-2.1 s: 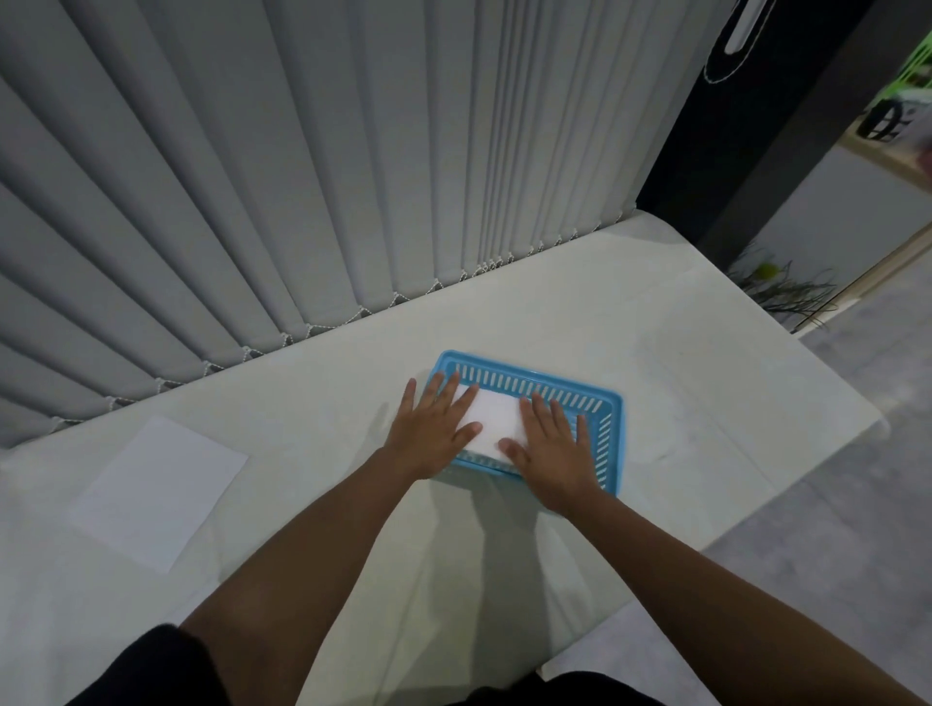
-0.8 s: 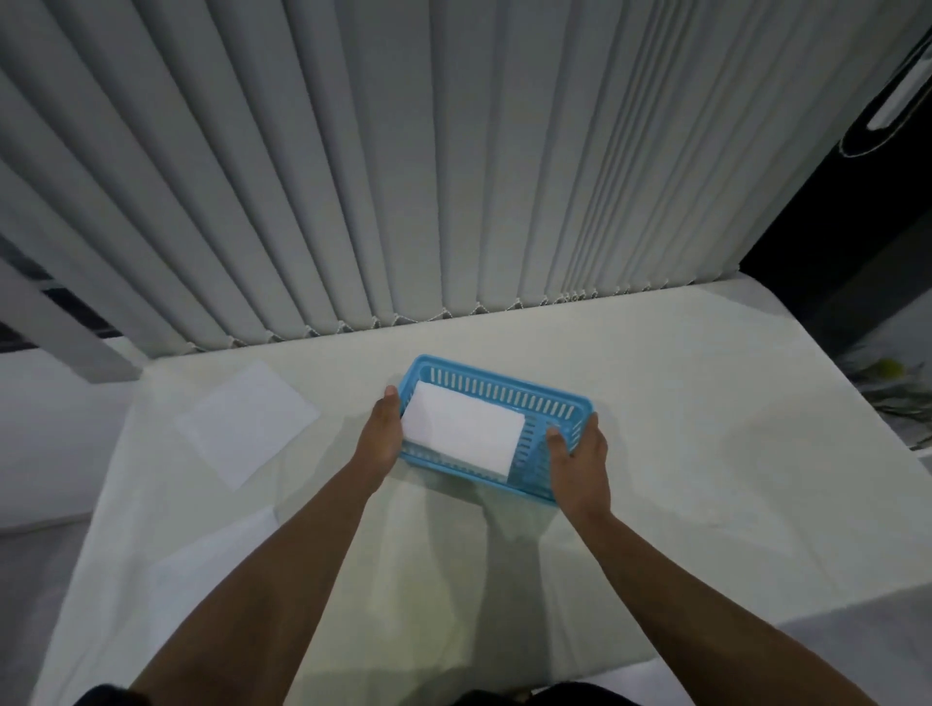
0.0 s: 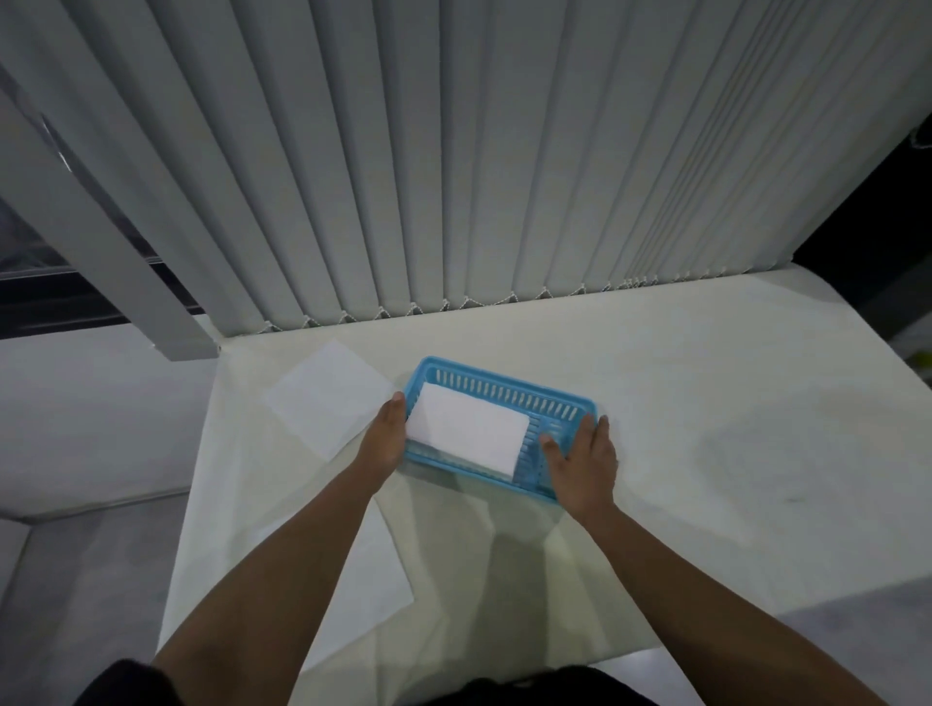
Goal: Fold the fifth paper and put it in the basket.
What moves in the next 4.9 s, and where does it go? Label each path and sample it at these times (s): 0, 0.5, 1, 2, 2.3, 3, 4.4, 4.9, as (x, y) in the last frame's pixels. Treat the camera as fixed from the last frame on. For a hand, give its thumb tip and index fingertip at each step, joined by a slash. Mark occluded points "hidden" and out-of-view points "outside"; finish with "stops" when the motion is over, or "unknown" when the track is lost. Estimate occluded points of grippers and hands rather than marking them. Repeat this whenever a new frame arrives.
white paper sheet: (342, 582) (328, 581) (317, 581) (313, 642) (309, 638) (328, 631) (417, 401) (466, 425)
left hand: (397, 393)/(410, 401) (328, 477)/(315, 457) (283, 552)/(253, 505) (258, 680)/(292, 627) (272, 615)/(282, 579) (328, 607)/(318, 595) (412, 405)/(415, 406) (382, 396)/(391, 403)
right hand: (546, 436)/(591, 414) (411, 458)/(410, 403) (351, 517)/(334, 475) (376, 614)/(377, 603) (369, 621)/(370, 563) (392, 624)/(381, 569) (461, 420)/(463, 422) (518, 437)/(526, 447)

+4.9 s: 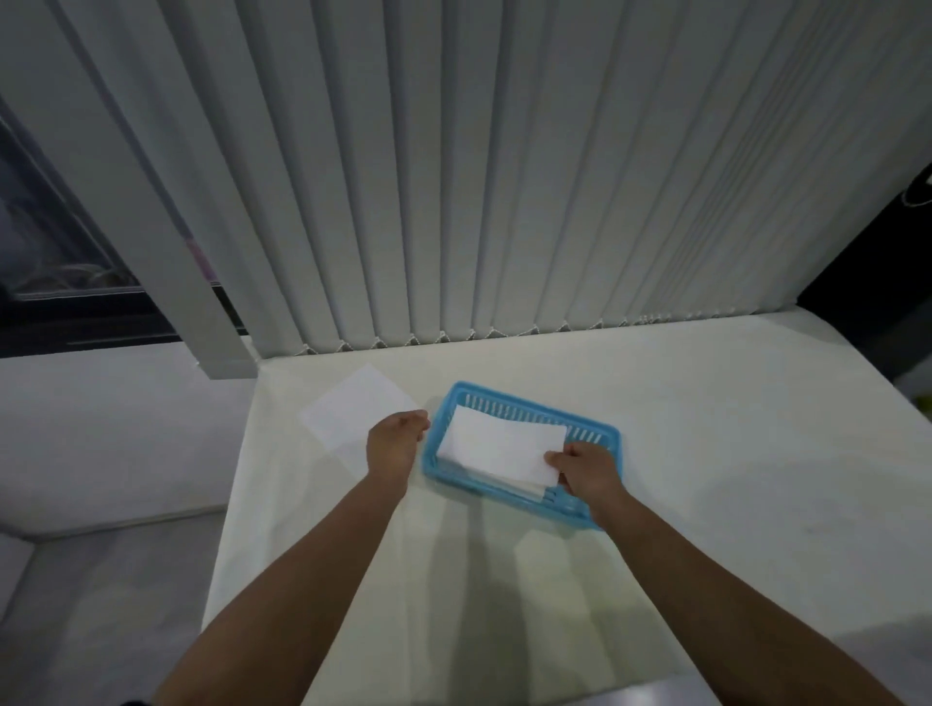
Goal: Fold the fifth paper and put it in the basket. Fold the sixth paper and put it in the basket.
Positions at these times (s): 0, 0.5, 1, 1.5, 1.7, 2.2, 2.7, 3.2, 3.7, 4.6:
white paper sheet: (502, 445) (499, 448) (498, 446) (498, 446) (497, 446) (497, 448) (497, 446) (496, 444) (483, 455) (483, 455)
left hand: (422, 416)/(431, 423) (424, 433)/(443, 423) (417, 431)/(444, 424) (424, 435)/(445, 428) (425, 430)/(444, 429) (426, 432)/(438, 432) (450, 465)/(462, 414) (449, 454)/(463, 418) (479, 456)/(459, 445) (326, 421)/(309, 403)
right hand: (548, 460)/(557, 469) (543, 457)/(547, 465) (539, 453)/(545, 460) (536, 452)/(541, 459) (547, 448)/(558, 477) (551, 465)/(553, 479) (521, 487)/(531, 449) (515, 475)/(527, 447) (507, 472)/(531, 432) (382, 389)/(386, 363)

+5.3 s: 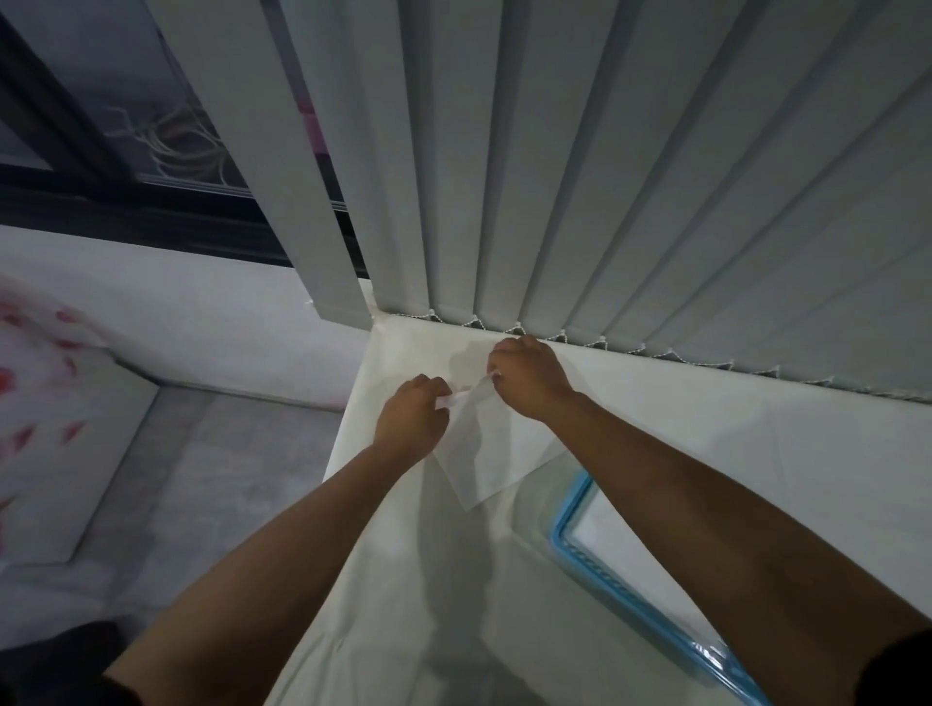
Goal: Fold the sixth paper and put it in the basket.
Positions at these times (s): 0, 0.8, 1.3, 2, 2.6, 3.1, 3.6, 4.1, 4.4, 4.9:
white paper sheet: (492, 441) (505, 457) (536, 446) (669, 540) (685, 584) (676, 576) (675, 571) (672, 566) (671, 565) (679, 575)
left hand: (433, 408)/(441, 399) (483, 437)/(477, 434) (515, 442)/(522, 423) (586, 488)/(597, 487) (563, 479)/(584, 460) (561, 483)/(583, 466) (583, 490)/(586, 477) (577, 496)/(572, 480) (576, 500)/(571, 478) (587, 501)/(576, 480)
right hand: (501, 374)/(488, 367) (542, 458)/(533, 458) (577, 471)/(558, 502) (700, 575)/(705, 595) (743, 619)/(752, 641) (731, 600)/(737, 618) (731, 598)/(744, 564) (666, 613)/(724, 548) (665, 614)/(720, 531) (691, 623)/(710, 536)

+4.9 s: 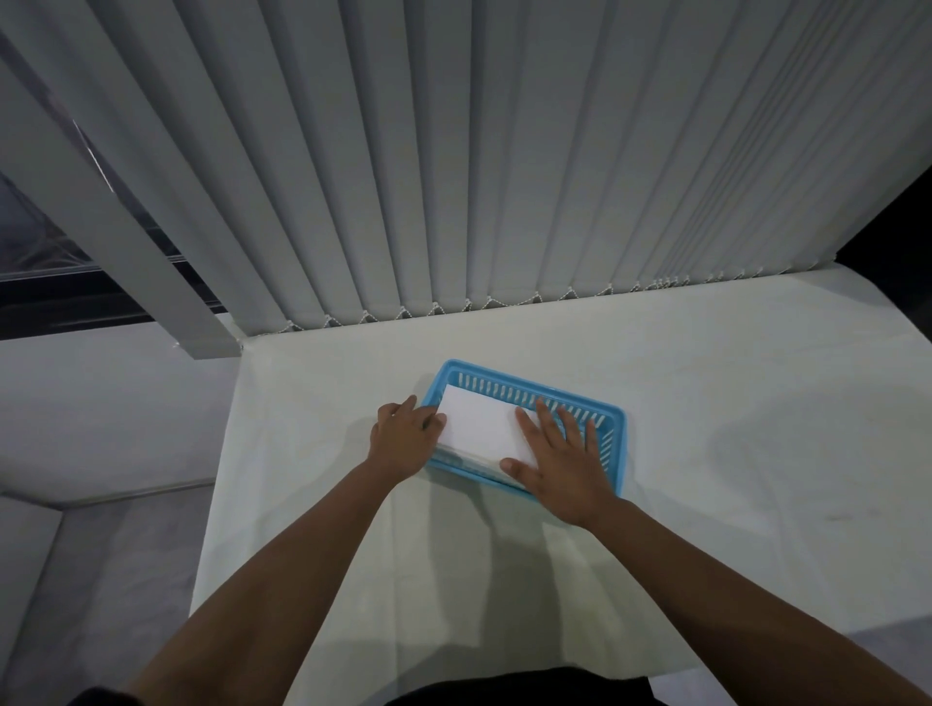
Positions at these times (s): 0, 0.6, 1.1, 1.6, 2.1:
blue plastic basket: (524, 434) (521, 434) (519, 435) (617, 387) (752, 315)
left hand: (433, 416)/(430, 410) (428, 403)/(418, 387) (432, 394)/(448, 407) (534, 352)/(538, 360) (687, 303)/(671, 305)
right hand: (506, 460)/(522, 406) (532, 447)/(557, 403) (571, 455)/(631, 442) (684, 400)/(736, 389) (824, 305)/(851, 293)

